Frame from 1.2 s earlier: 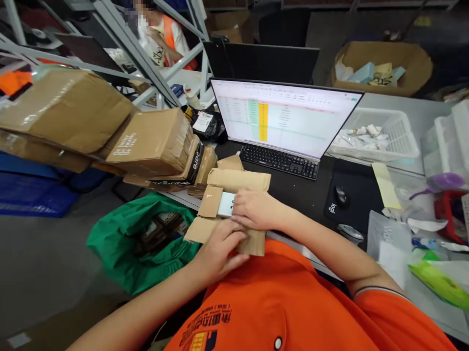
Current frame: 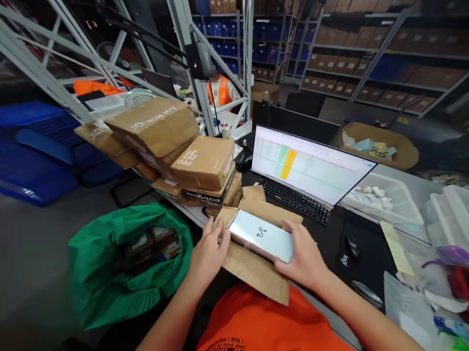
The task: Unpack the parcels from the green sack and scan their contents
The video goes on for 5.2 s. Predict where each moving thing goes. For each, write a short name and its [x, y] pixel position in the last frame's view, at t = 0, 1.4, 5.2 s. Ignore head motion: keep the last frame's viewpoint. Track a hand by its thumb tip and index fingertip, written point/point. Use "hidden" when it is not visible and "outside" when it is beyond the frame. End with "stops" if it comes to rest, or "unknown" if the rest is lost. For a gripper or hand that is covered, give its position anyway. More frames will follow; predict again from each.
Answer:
opened cardboard box: [254, 244] [278, 246] [124, 350]
pale blue product box: [261, 236] [276, 207] hidden
grey barcode scanner: [366, 292] [367, 304] hidden
left hand: [227, 230]/[222, 220] [269, 208]/[260, 194] outside/[160, 323]
right hand: [280, 252]/[283, 220] [371, 295]/[371, 305] unknown

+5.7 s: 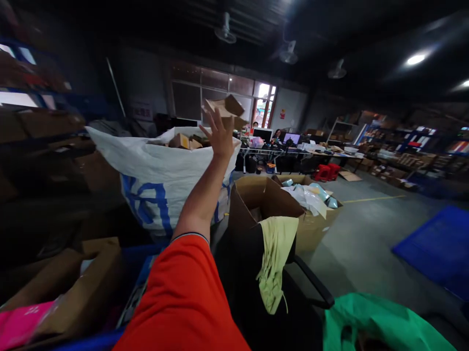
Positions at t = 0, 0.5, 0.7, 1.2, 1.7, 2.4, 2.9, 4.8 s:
left hand: [252, 138]/[234, 120] [344, 231]/[350, 219] outside unknown

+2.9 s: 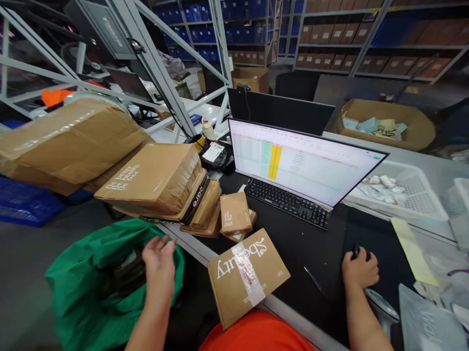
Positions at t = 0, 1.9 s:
left hand: [173, 240]/[160, 238] [144, 192]/[153, 185]

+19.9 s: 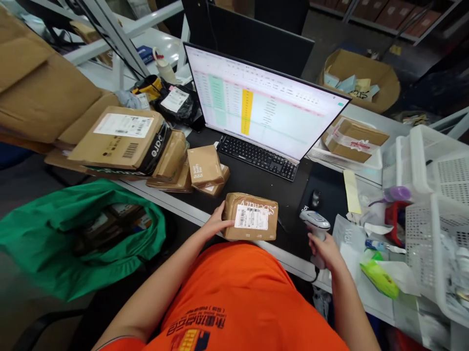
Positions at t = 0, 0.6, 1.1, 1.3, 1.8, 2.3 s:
grey barcode scanner: [316, 230] [308, 223] [327, 232] stops
left hand: [235, 221]/[227, 198] [233, 222]/[224, 196] [228, 233]/[233, 194] [224, 222]/[228, 194] [223, 233]/[232, 207] [225, 230]/[232, 219]
right hand: [304, 232]/[307, 235] [303, 230]/[306, 228] [319, 230]/[329, 225] [306, 205]/[318, 198] [308, 198]/[314, 193] [308, 198]/[314, 193]

